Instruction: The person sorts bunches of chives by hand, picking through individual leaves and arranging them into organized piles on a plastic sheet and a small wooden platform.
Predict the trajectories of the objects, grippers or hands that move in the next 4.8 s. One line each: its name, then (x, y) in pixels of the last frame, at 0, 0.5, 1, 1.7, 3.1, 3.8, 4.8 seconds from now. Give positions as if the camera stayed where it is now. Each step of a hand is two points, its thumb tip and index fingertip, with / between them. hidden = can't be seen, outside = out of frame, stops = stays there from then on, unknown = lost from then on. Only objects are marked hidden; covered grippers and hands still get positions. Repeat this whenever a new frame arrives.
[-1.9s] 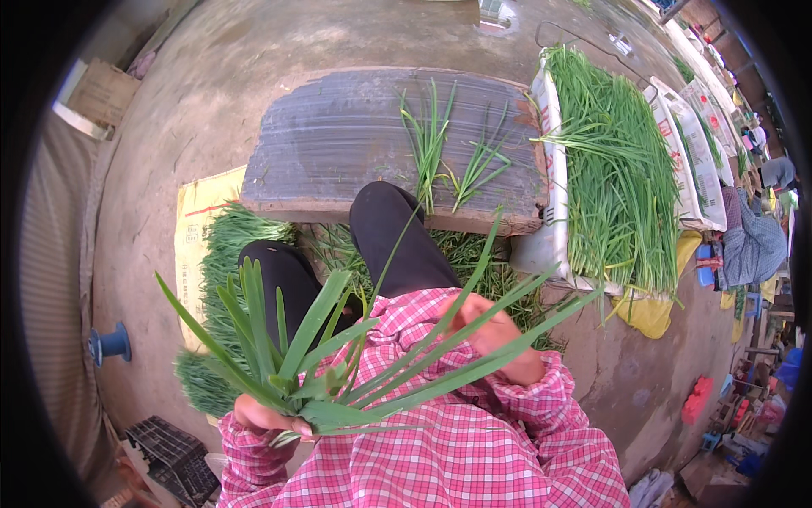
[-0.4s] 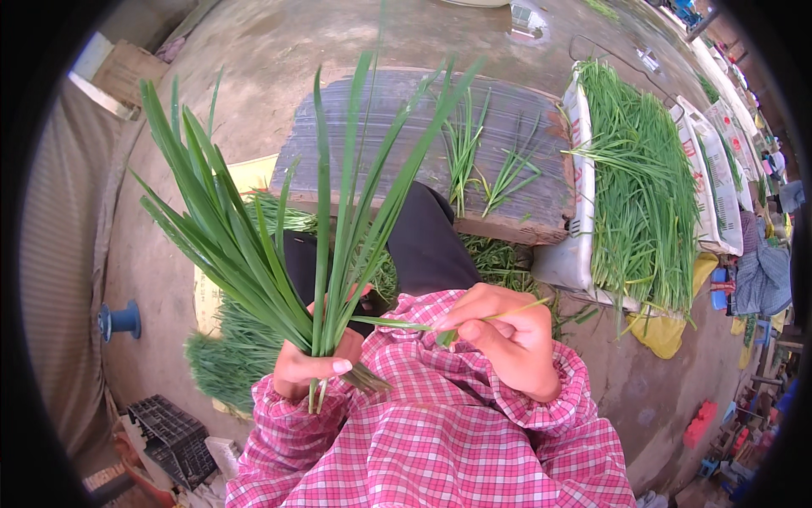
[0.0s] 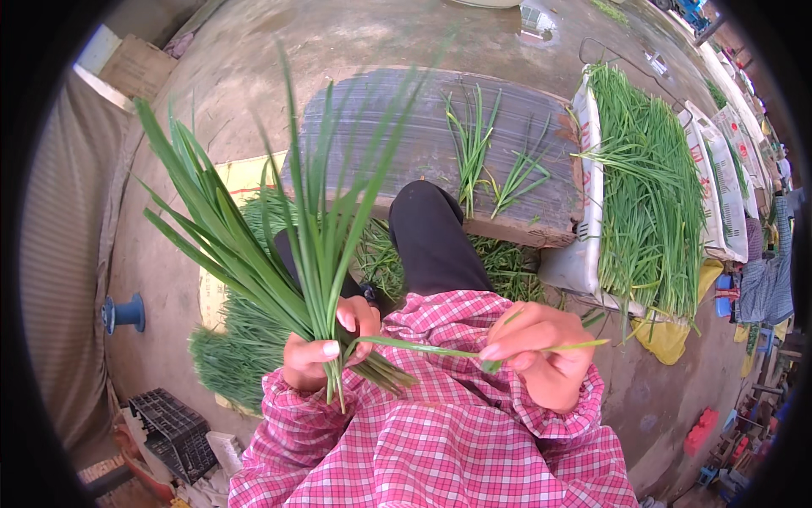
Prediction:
large bunch of chives: (269, 273) (243, 267) (230, 280) (251, 269) (256, 302) (270, 276) (351, 199)
single yellow-tipped chive leaf: (467, 354) (503, 345) hidden hidden hidden hidden hidden
thin sprig of chives: (516, 179) (516, 179) (516, 179) (516, 179) (516, 179) (527, 167) (503, 200)
left hand: (331, 347)/(353, 316) (269, 266)/(280, 264) (260, 276)/(259, 261) (330, 284)/(324, 255) (225, 285)/(228, 292) (255, 262)/(266, 250) (450, 270)/(440, 251)
right hand: (500, 358)/(491, 345) (585, 350)/(566, 344) (549, 303)/(558, 267) (393, 331)/(391, 307) (515, 241)/(520, 239) (508, 214)/(502, 213) (465, 300)/(475, 292)

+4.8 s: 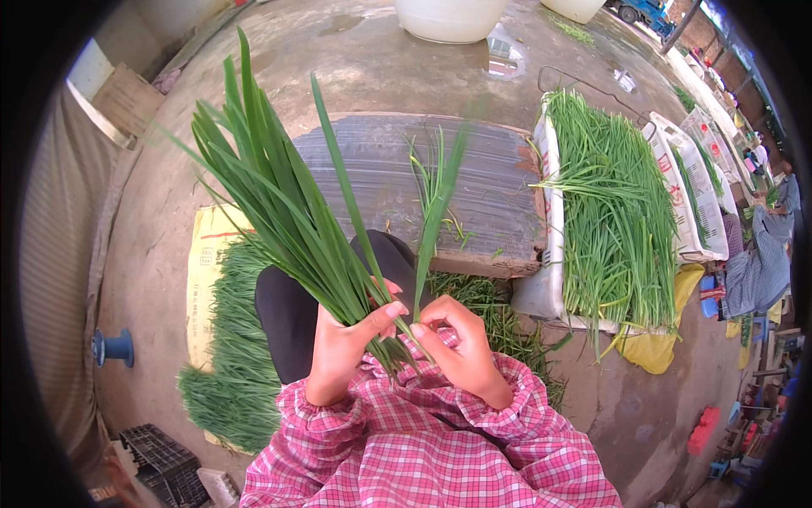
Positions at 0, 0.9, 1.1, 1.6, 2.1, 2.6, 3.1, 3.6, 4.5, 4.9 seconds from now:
large bunch of chives: (308, 248) (249, 270) (234, 273) (246, 263) (262, 272) (288, 249) (333, 237) (326, 214) (307, 186) (287, 212)
small cluster of chives: (429, 184) (429, 184) (429, 184) (434, 189) (446, 189) (473, 179) (496, 167) (474, 98) (396, 206) (367, 232)
left hand: (396, 306)/(388, 290) (313, 282)/(302, 268) (298, 288)/(289, 274) (300, 286)/(296, 270) (307, 280)/(309, 270) (336, 266)/(328, 245) (377, 248)/(367, 232) (376, 240)/(361, 222) (387, 259)/(376, 218) (373, 281)/(367, 238)
right hand: (415, 331)/(423, 324) (442, 250)/(456, 245) (431, 243)/(443, 239) (434, 244)/(437, 244) (449, 224)/(444, 228) (484, 231)/(474, 225) (490, 215)/(482, 209) (494, 221)/(480, 208) (435, 303)/(413, 304) (417, 312)/(392, 315)

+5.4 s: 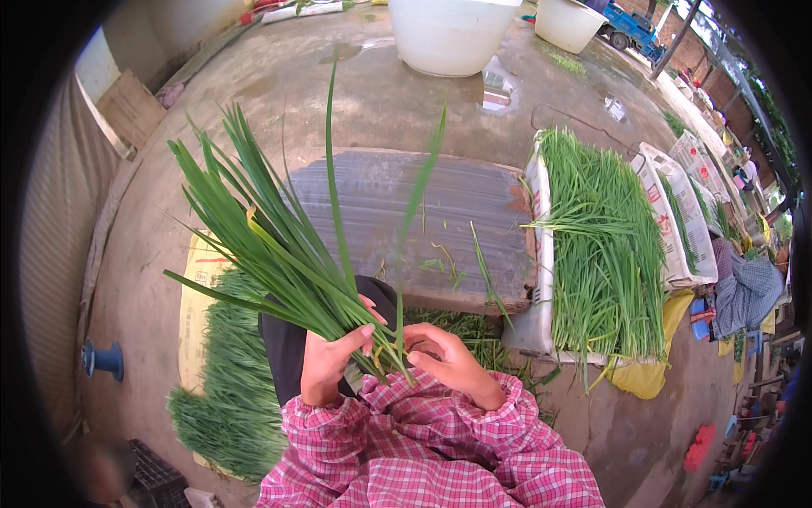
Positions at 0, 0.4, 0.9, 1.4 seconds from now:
small cluster of chives: (368, 298) (369, 305) (371, 313) (372, 315)
right hand: (410, 352)/(400, 333) (407, 358)/(402, 349) (399, 358)/(401, 349) (409, 350)/(414, 345)

